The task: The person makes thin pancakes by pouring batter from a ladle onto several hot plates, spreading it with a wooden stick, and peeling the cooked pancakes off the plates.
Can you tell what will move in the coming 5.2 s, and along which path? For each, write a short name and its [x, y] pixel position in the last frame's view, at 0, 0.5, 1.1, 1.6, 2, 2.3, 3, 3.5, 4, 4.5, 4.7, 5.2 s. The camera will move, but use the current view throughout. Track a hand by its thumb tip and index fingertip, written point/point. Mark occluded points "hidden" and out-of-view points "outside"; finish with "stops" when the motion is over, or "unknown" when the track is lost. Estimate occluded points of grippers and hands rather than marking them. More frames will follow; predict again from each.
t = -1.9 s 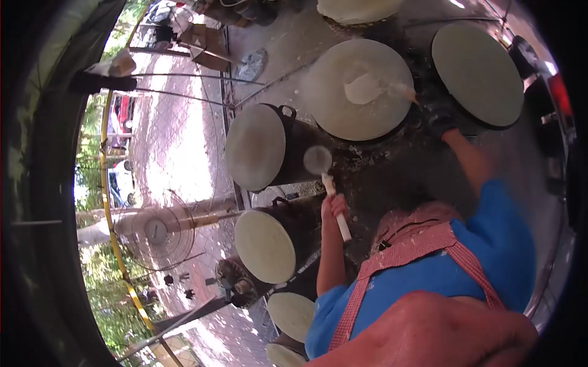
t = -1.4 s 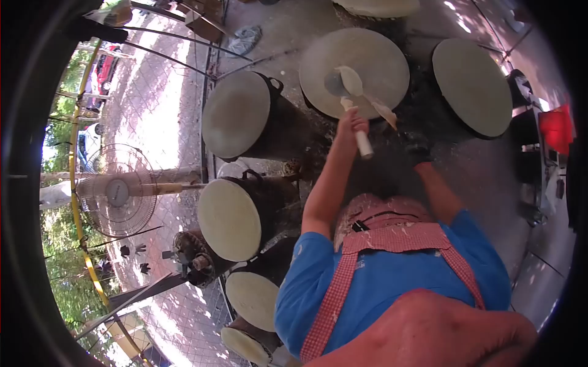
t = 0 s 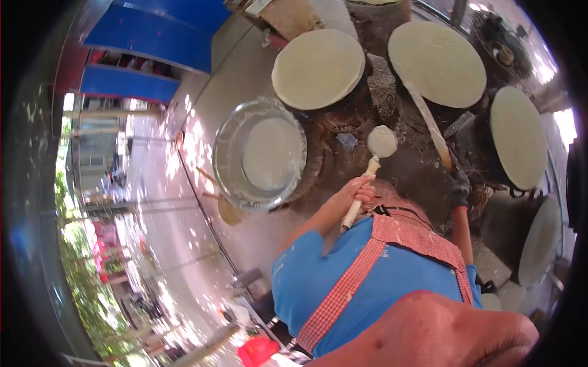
metal ladle with wooden handle: [371, 170] [312, 207] [278, 177] [301, 125] [302, 112] [293, 119] [266, 175] [267, 159] [149, 184] [225, 199] [217, 199] [215, 160]
long flat wooden stick: [427, 119] [297, 125] [242, 36] outside outside [380, 5] [260, 153] [281, 146] [177, 116] [266, 161] [269, 157] [274, 137]
thin round pancake: [318, 69] [318, 69] [311, 43] outside outside stops
left hand: [371, 177]/[372, 176] [312, 215]/[316, 208] [279, 184]/[278, 192] [301, 136]/[306, 128] [303, 119]/[307, 112] [294, 127]/[298, 119] [271, 171]/[271, 173] [270, 159]/[270, 161] [146, 181]/[149, 186] [225, 197]/[224, 207] [219, 203]/[219, 213] [217, 164]/[218, 166]
right hand: [446, 171]/[452, 165] [334, 121]/[328, 114] [291, 23]/[296, 23] outside outside outside [274, 137]/[275, 133] [296, 145]/[297, 137] [212, 107]/[205, 94] [292, 159]/[288, 151] [295, 157]/[292, 147] [312, 157]/[315, 148]

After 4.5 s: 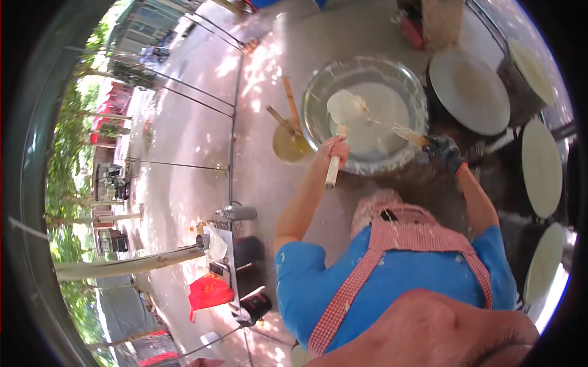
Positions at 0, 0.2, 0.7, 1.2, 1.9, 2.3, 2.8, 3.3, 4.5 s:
metal ladle with wooden handle: [341, 136] [340, 131] [370, 89] [466, 133] hidden [507, 350] hidden [533, 314] [535, 313]
long flat wooden stick: [397, 129] [416, 132] [429, 117] [478, 178] [472, 362] [487, 366] outside [503, 353] [501, 355]
left hand: [340, 134]/[334, 143] [337, 137]/[331, 148] [367, 95]/[370, 99] [452, 137]/[446, 148] [524, 339]/[523, 341] [505, 351]/[507, 351] unknown
right hand: [425, 149]/[424, 138] [444, 154]/[445, 142] [453, 164]/[458, 158] [476, 235]/[479, 237] outside [471, 362]/[469, 364] [480, 364]/[478, 362] [493, 353]/[491, 352] [478, 366]/[482, 365]

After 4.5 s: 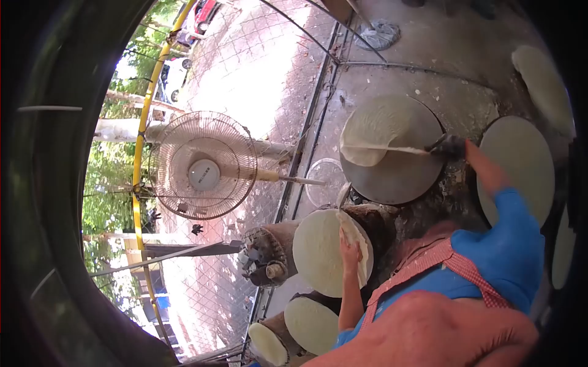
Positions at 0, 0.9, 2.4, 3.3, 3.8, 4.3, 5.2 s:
metal ladle with wooden handle: [344, 223] [344, 271] [335, 309] [354, 292] [361, 283] [351, 288] [365, 204]
long flat wooden stick: [390, 149] [388, 158] [422, 204] [435, 160] [425, 124] [413, 165] [449, 154]
left hand: [358, 241]/[344, 227] [362, 284]/[344, 276] [338, 326]/[341, 312] [354, 308]/[355, 315] [362, 301]/[362, 309] [351, 299]/[351, 305] [374, 207]/[370, 213]
right hand: [435, 151]/[427, 147] [428, 132]/[422, 132] [441, 239]/[443, 230] [441, 189]/[442, 182] [433, 144]/[436, 138] [431, 199]/[433, 190] [468, 190]/[467, 182]

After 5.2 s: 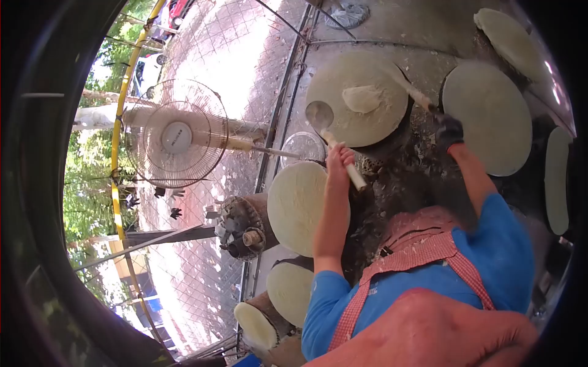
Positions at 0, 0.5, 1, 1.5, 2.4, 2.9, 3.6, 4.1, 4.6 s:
metal ladle with wooden handle: [332, 140] [359, 183] [382, 247] [398, 297] [366, 296] [360, 282] [470, 199] [460, 190] [441, 292]
long flat wooden stick: [411, 90] [372, 133] [391, 152] [345, 253] [256, 188] [410, 88] hidden [503, 36] [430, 74]
thin round pancake: [306, 208] [306, 208] [306, 208] [306, 208] [287, 195] [291, 110] [517, 28] [512, 44] hidden
left hand: [341, 143]/[338, 150] [355, 187]/[358, 194] [382, 246]/[387, 252] [401, 299]/[405, 304] [371, 299]/[372, 302] [366, 292]/[367, 291] [464, 208]/[474, 194] [458, 203]/[464, 191] [444, 296]/[444, 288]
right hand: [436, 121]/[435, 115] [425, 169]/[425, 163] [432, 171]/[430, 161] [347, 209]/[335, 214] [294, 181]/[292, 176] [282, 70]/[285, 69] unknown

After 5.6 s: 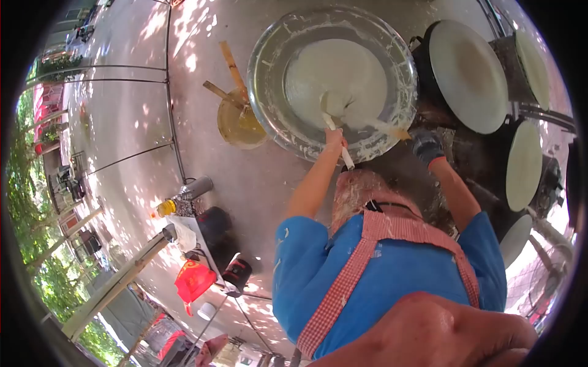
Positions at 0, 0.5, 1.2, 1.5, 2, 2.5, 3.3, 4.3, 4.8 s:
metal ladle with wooden handle: [332, 127] [372, 130] [364, 183] [407, 160] [478, 154] [499, 87] [452, 66] [412, 92] [416, 120]
long flat wooden stick: [379, 126] [417, 126] [415, 125] [425, 136] [481, 169] [518, 132] [503, 97] [492, 85] [491, 57]
left hand: [340, 129]/[335, 127] [379, 135]/[372, 141] [358, 184]/[362, 188] [396, 160]/[395, 177] [476, 148]/[484, 154] [500, 97]/[496, 93] [437, 92]/[444, 67] [405, 118]/[406, 93] [422, 144]/[413, 128]
right hand: [411, 138]/[415, 134] [443, 163]/[447, 148] [446, 160]/[448, 154] [441, 171]/[439, 170] [482, 207]/[480, 204] [513, 170]/[519, 158] [504, 117]/[503, 115] [497, 128]/[500, 121] [501, 99]/[499, 95]

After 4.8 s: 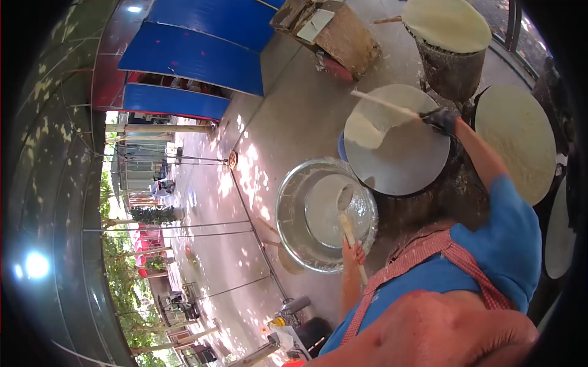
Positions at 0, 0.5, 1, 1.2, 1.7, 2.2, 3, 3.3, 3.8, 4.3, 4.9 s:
metal ladle with wooden handle: [348, 229] [356, 256] [359, 266] [360, 272] [348, 276] [343, 292] [357, 280] [376, 266] [377, 263] [357, 266] [357, 220]
long flat wooden stick: [390, 106] [378, 134] [384, 153] [409, 155] [453, 168] [425, 199] [427, 162] [425, 176] [403, 147] [421, 154] [424, 163]
left hand: [359, 242]/[352, 234] [366, 270]/[365, 272] [367, 281]/[367, 281] [366, 282]/[368, 282] [351, 289]/[353, 288] [341, 303]/[345, 304] [356, 296]/[357, 302] [369, 285]/[380, 276] [373, 272]/[380, 265] [356, 275]/[360, 272] [357, 226]/[359, 229]
right hand: [430, 127]/[428, 122] [426, 128]/[418, 126] [427, 132]/[421, 132] [444, 139]/[440, 141] [505, 182]/[504, 186] [440, 233]/[441, 227] [448, 194]/[449, 192] [453, 206]/[454, 205] [433, 178]/[435, 173] [445, 188]/[444, 184] [462, 186]/[462, 181]

